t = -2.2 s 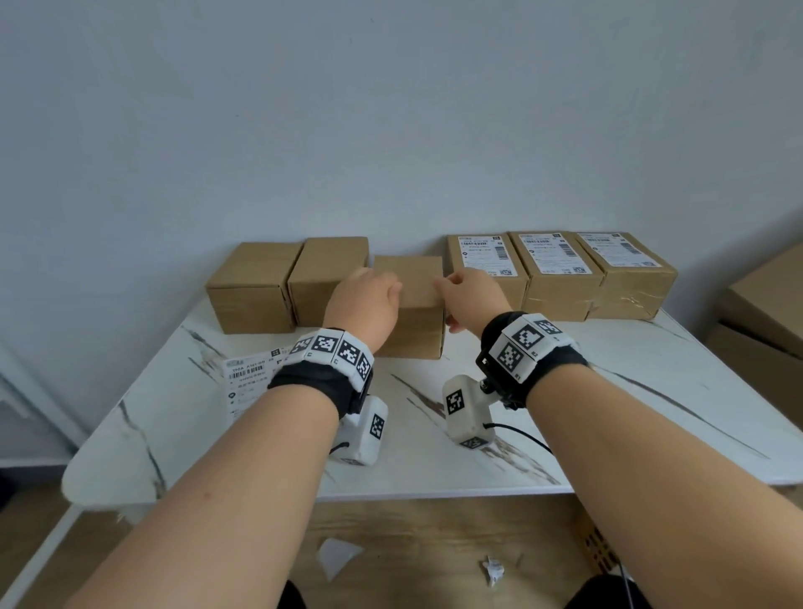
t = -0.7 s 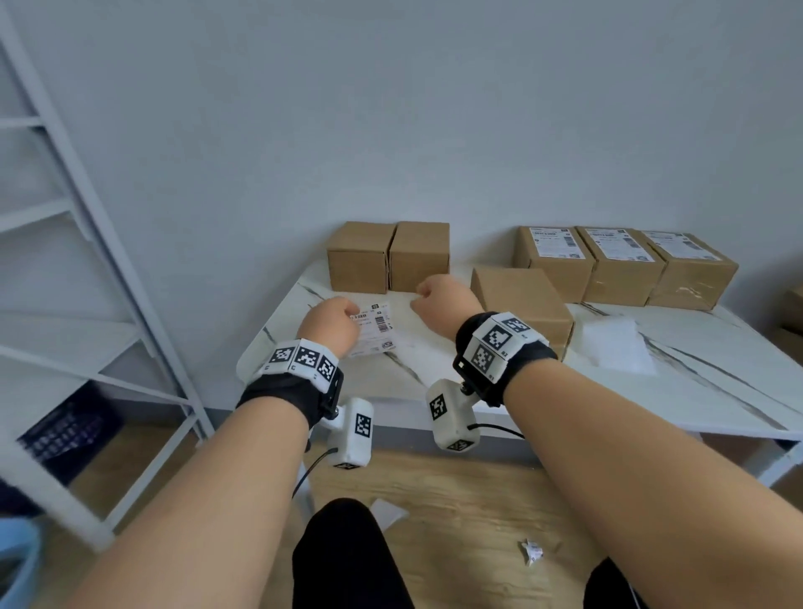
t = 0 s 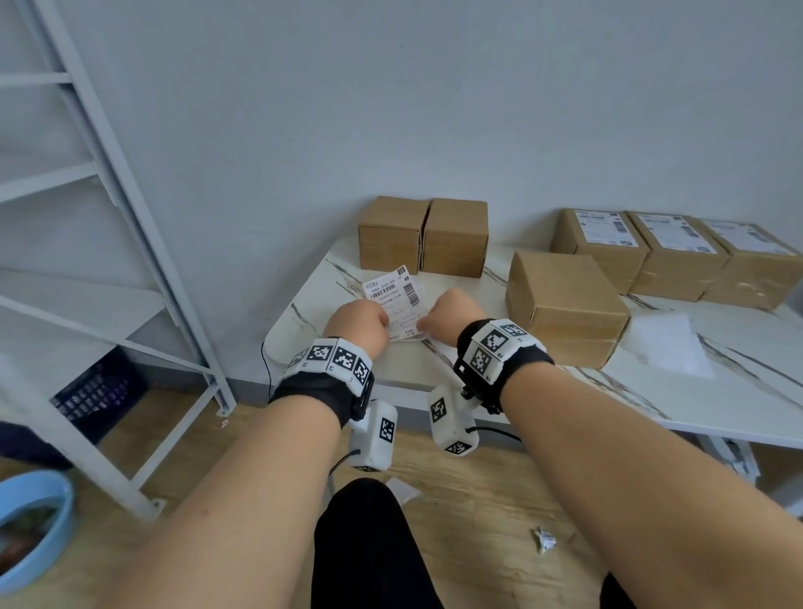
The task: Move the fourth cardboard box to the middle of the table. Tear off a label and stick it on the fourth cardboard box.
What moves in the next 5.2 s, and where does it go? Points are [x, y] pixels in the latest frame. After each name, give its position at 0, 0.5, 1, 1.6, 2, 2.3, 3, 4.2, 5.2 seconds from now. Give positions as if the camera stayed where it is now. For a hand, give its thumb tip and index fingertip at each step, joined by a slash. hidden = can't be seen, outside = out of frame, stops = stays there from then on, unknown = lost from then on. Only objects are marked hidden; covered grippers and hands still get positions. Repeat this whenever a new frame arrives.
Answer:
white printed shipping label: [394, 303] [416, 249] [527, 225] [604, 274] [605, 276] [606, 278] [606, 279] [608, 264] [590, 219]
left hand: [378, 323]/[384, 316] [411, 273]/[392, 260] [509, 250]/[484, 218] [608, 289]/[617, 289] [618, 295]/[618, 297] [625, 299]/[618, 301] [624, 300]/[617, 308] [586, 250]/[589, 252] [547, 212]/[548, 216]
right hand: [425, 325]/[432, 324] [456, 262]/[452, 274] [569, 262]/[563, 271] [636, 300]/[629, 310] [640, 314]/[624, 313] [639, 314]/[629, 317] [635, 319]/[629, 311] [646, 284]/[646, 292] [700, 333]/[698, 338]

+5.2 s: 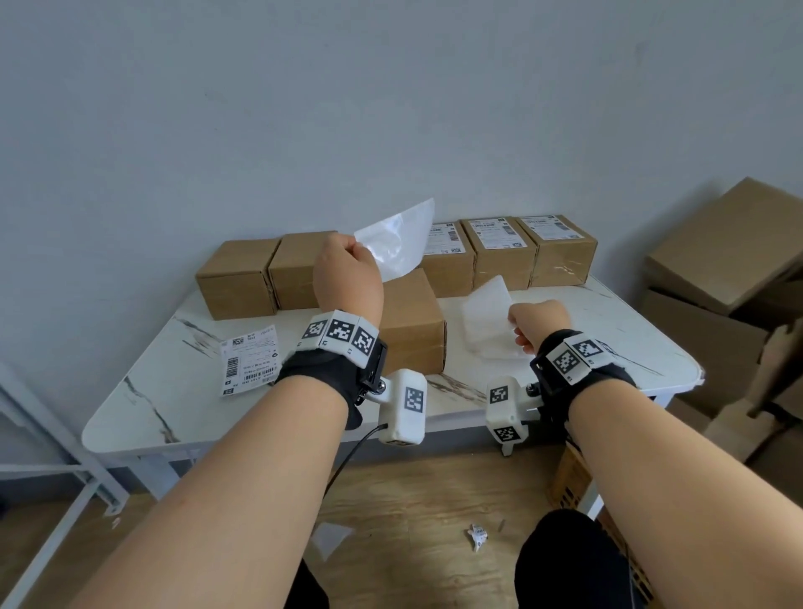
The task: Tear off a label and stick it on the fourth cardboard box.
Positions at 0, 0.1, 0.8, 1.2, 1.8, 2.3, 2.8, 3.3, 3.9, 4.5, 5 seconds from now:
white printed shipping label: [397, 240] [402, 241] [432, 235] [434, 220] [397, 228] [392, 259] [396, 282] [395, 283] [392, 283] [393, 292] [393, 292]
white label backing sheet: [487, 314] [504, 312] stops
left hand: [351, 240]/[357, 243] [355, 239]/[360, 239] [413, 249]/[415, 254] [407, 254]/[401, 242] [373, 240]/[376, 254] [378, 269]/[379, 281] [380, 287]/[381, 310] [380, 291]/[377, 311] [376, 295]/[359, 293] [381, 306]/[377, 305] [381, 305]/[397, 307]
right hand: [516, 320]/[515, 325] [507, 315]/[515, 318] [444, 233]/[443, 245] [449, 242]/[452, 250] [419, 247]/[424, 256] [420, 273]/[436, 286] [421, 292]/[428, 306] [421, 294]/[427, 304] [422, 297]/[429, 298] [402, 309]/[426, 297] [429, 302]/[412, 301]

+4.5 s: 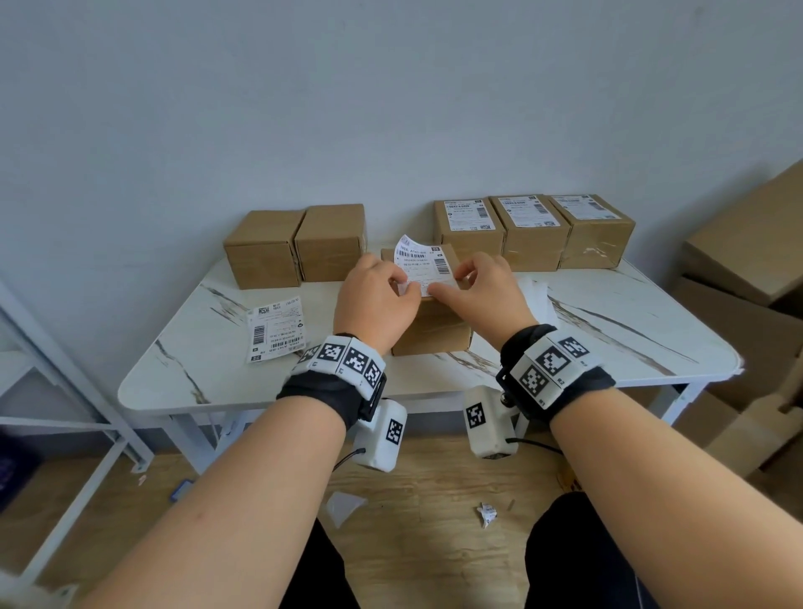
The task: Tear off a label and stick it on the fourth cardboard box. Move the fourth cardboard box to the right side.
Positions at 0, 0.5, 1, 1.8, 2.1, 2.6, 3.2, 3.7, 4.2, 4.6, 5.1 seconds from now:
small brown cardboard box: [429, 314] [429, 314] [429, 314] [429, 314] [429, 314] [429, 314] [419, 295] [404, 260] [401, 229] [401, 225] [396, 230]
white printed shipping label: [423, 265] [423, 266] [426, 271] [427, 275] [427, 273] [425, 269] [418, 266] [406, 246] [403, 221] stops
left hand: [411, 279]/[406, 278] [411, 278]/[426, 280] [412, 270]/[424, 265] [421, 259]/[413, 257] [412, 252]/[406, 252] [409, 258]/[404, 256] [413, 275]/[399, 265] [397, 255]/[391, 256] [390, 233]/[391, 236] [385, 225]/[391, 220] [339, 233]/[333, 234]
right hand: [432, 283]/[456, 272] [460, 277]/[442, 276] [448, 257]/[425, 258] [444, 257]/[430, 239] [446, 253]/[438, 241] [434, 273]/[439, 255] [437, 284]/[440, 263] [423, 272]/[424, 249] [418, 238]/[423, 230] [423, 236]/[421, 227] [416, 233]/[404, 212]

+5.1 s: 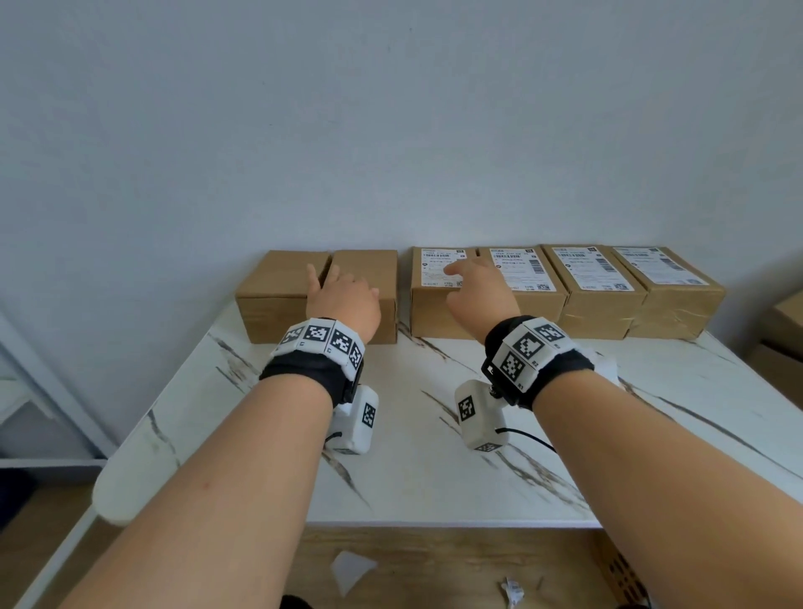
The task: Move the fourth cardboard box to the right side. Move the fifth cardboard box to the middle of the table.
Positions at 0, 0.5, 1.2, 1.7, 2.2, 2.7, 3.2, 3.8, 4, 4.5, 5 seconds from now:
small brown cardboard box: [439, 293] [574, 434] stops
small brown cardboard box: [368, 286] [390, 345] [458, 391] [473, 407] stops
white printed shipping label: [285, 395] [285, 395] [285, 395] [285, 395] [300, 396] [303, 390] [328, 355] [423, 299] [433, 280] [455, 313] [476, 344]
white printed shipping label: hidden hidden hidden hidden hidden [259, 399] [297, 428] stops
left hand: [371, 289]/[362, 286] [366, 322]/[386, 326] [412, 362]/[440, 341] [243, 404]/[274, 374] [261, 440]/[283, 417] [262, 426]/[277, 403] [284, 359]/[281, 312] [387, 305]/[384, 292] [402, 296]/[402, 292] [436, 322]/[417, 294] [476, 368]/[491, 357]
right hand: [462, 295]/[446, 267] [408, 318]/[413, 300] [491, 359]/[476, 337] [357, 362]/[352, 338] [329, 424]/[331, 436] [331, 417]/[330, 416] [361, 343]/[353, 355] [480, 300]/[491, 287] [490, 321]/[486, 335] [511, 370]/[508, 380] [517, 389]/[517, 401]

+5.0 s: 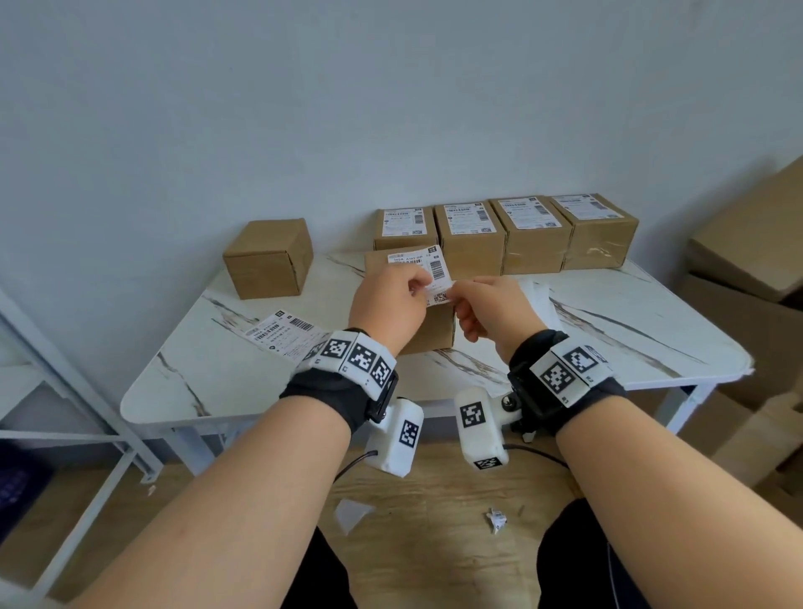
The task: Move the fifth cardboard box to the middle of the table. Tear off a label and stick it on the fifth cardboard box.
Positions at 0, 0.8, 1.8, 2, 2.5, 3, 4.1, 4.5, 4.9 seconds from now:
white printed shipping label: [424, 272] [423, 270] [424, 272] [423, 270] [424, 255] [427, 239] [442, 215] [442, 217] [450, 194]
white label backing sheet: hidden hidden hidden hidden [432, 281] [485, 260] [491, 300] stops
left hand: [418, 283]/[431, 275] [445, 290]/[437, 296] [429, 286]/[421, 304] [422, 284]/[423, 301] [400, 255]/[410, 263] [379, 229]/[388, 237] [384, 206]/[390, 211] [431, 213]/[434, 211] [435, 232]/[420, 227]
right hand: [450, 296]/[450, 304] [456, 300]/[451, 306] [452, 301]/[449, 305] [452, 297]/[448, 302] [451, 276]/[453, 285] [507, 279]/[504, 285] [479, 234]/[481, 251] [461, 188]/[454, 214] [471, 219]/[468, 228]

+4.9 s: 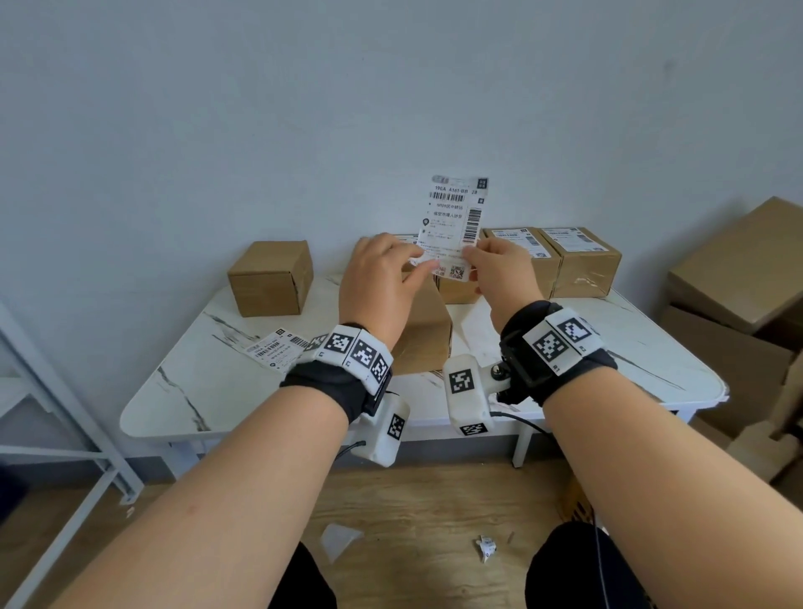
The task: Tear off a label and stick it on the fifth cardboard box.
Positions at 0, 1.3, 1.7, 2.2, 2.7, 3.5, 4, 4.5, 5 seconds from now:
white printed shipping label: [452, 226] [405, 284] [407, 280] [407, 280] [404, 295] [403, 297] [404, 297] [404, 297] [411, 303]
left hand: [436, 260]/[422, 254] [390, 299]/[383, 324] [394, 303]/[380, 319] [393, 304]/[380, 319] [390, 302]/[370, 299] [404, 306]/[394, 302] [391, 303]/[405, 301] [397, 290]/[398, 285] [402, 280]/[394, 275]
right hand: [469, 248]/[467, 257] [429, 298]/[438, 276] [429, 299]/[437, 278] [430, 299]/[436, 280] [431, 301]/[435, 280] [428, 311]/[427, 295] [436, 303]/[417, 308] [418, 287]/[399, 284] [416, 280]/[400, 272]

